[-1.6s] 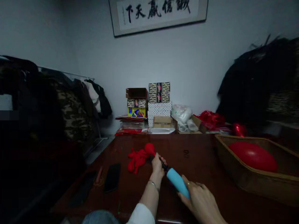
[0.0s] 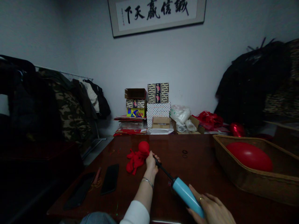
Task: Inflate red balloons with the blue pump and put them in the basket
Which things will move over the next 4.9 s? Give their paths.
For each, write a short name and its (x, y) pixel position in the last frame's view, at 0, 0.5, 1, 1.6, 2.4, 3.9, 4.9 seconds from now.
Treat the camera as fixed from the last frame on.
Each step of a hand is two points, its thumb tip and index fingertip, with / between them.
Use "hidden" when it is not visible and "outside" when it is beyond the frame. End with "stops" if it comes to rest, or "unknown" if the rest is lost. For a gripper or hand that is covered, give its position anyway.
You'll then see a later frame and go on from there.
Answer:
blue hand pump: (185, 192) (181, 188) (173, 180) (185, 191) (172, 178) (171, 178) (173, 184)
right hand: (193, 208)/(189, 189) (189, 200)/(185, 183) (180, 190)/(178, 175) (193, 204)/(189, 187) (177, 187)/(177, 172) (178, 188)/(176, 173) (181, 194)/(175, 176)

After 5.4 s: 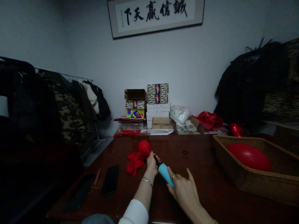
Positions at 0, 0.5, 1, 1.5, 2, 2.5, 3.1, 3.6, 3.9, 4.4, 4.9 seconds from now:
red balloon: (144, 147) (139, 147) (142, 148) (144, 149) (138, 149) (145, 148) (143, 149) (140, 148) (138, 149) (145, 147) (142, 150)
blue hand pump: (166, 174) (177, 189) (174, 184) (168, 178) (178, 193) (170, 178) (170, 176) (173, 183) (181, 193) (171, 178) (175, 185)
right hand: (172, 184)/(168, 169) (185, 201)/(178, 182) (181, 195)/(175, 178) (174, 187)/(170, 172) (187, 205)/(180, 185) (177, 188)/(173, 173) (175, 185)/(172, 170) (181, 195)/(176, 177) (190, 206)/(182, 186) (178, 187)/(174, 172) (183, 196)/(177, 179)

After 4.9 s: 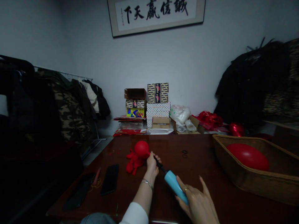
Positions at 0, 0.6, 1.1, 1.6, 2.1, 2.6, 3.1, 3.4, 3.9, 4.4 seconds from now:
blue hand pump: (174, 184) (179, 189) (170, 179) (183, 196) (172, 181) (178, 191) (181, 195) (173, 183) (178, 194) (180, 196)
right hand: (182, 195)/(177, 178) (187, 200)/(181, 181) (176, 189)/(173, 174) (192, 210)/(185, 189) (179, 191)/(175, 176) (186, 203)/(180, 183) (188, 208)/(182, 187) (180, 193)/(175, 176) (185, 207)/(180, 186) (187, 209)/(182, 188)

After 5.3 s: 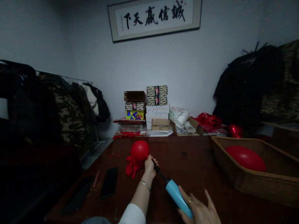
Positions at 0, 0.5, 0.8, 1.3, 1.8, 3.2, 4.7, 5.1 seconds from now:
blue hand pump: (177, 195) (179, 195) (171, 185) (178, 198) (180, 198) (179, 196) (178, 195) (172, 188)
right hand: (184, 209)/(179, 187) (186, 210)/(180, 188) (177, 194)/(173, 178) (185, 211)/(180, 189) (187, 211)/(181, 189) (185, 209)/(180, 187) (184, 207)/(179, 187) (176, 197)/(173, 180)

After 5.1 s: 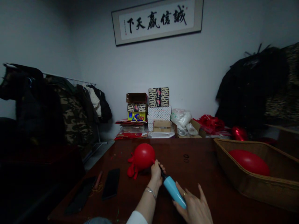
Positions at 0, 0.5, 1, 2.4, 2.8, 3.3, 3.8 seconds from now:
red balloon: (144, 156) (139, 153) (143, 151) (142, 152) (145, 154) (142, 151) (141, 150)
blue hand pump: (174, 190) (186, 210) (180, 197) (179, 197) (173, 189) (183, 203) (183, 200)
left hand: (157, 159)/(159, 164) (152, 156)/(153, 161) (156, 156)/(158, 161) (155, 157)/(156, 162) (157, 159)/(159, 163) (152, 155)/(153, 160) (152, 156)/(154, 160)

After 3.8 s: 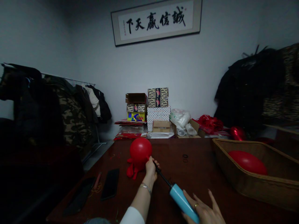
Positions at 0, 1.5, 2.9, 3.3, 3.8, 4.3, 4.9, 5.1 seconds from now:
red balloon: (141, 151) (144, 152) (142, 154) (144, 154) (138, 152) (140, 153) (141, 157) (139, 152)
blue hand pump: (182, 200) (180, 199) (180, 200) (174, 191) (183, 207) (180, 199) (172, 190) (179, 202)
left hand: (152, 156)/(153, 160) (155, 157)/(157, 162) (155, 159)/(157, 163) (157, 160)/(159, 164) (151, 155)/(152, 160) (153, 155)/(154, 160) (154, 157)/(156, 163) (151, 155)/(153, 161)

